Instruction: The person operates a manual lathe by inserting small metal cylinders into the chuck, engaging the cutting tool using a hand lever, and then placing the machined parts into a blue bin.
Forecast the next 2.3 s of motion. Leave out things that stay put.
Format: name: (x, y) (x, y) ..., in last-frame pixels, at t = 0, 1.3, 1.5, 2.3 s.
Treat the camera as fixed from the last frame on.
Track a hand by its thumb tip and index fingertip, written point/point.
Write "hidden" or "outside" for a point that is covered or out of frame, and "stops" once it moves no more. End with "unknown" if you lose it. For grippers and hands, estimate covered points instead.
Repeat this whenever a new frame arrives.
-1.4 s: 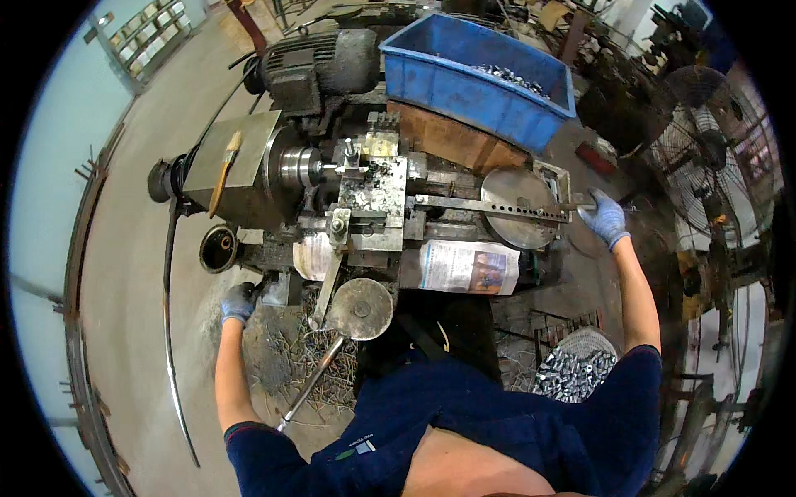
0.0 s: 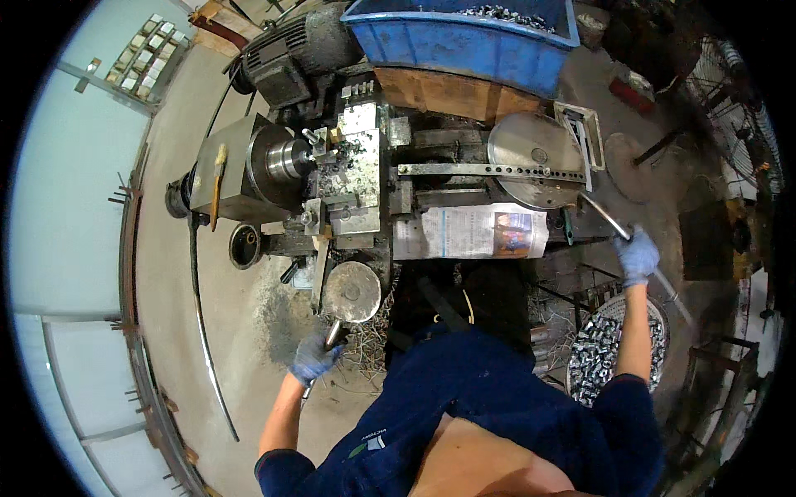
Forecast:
steel carriage feed lever: (628, 236) (623, 161) stops
chrome cross-slide lever with round disc: (325, 352) (346, 353) stops
long curved chuck lever: (199, 304) (199, 304) (199, 304) (217, 313)
left hand: (342, 347)/(344, 334) (306, 264)/(299, 266) (300, 277)/(294, 276) (236, 323)/(230, 331)
right hand: (618, 232)/(632, 230) (593, 229)/(606, 228) (544, 171)/(557, 162) (308, 191)/(313, 166)

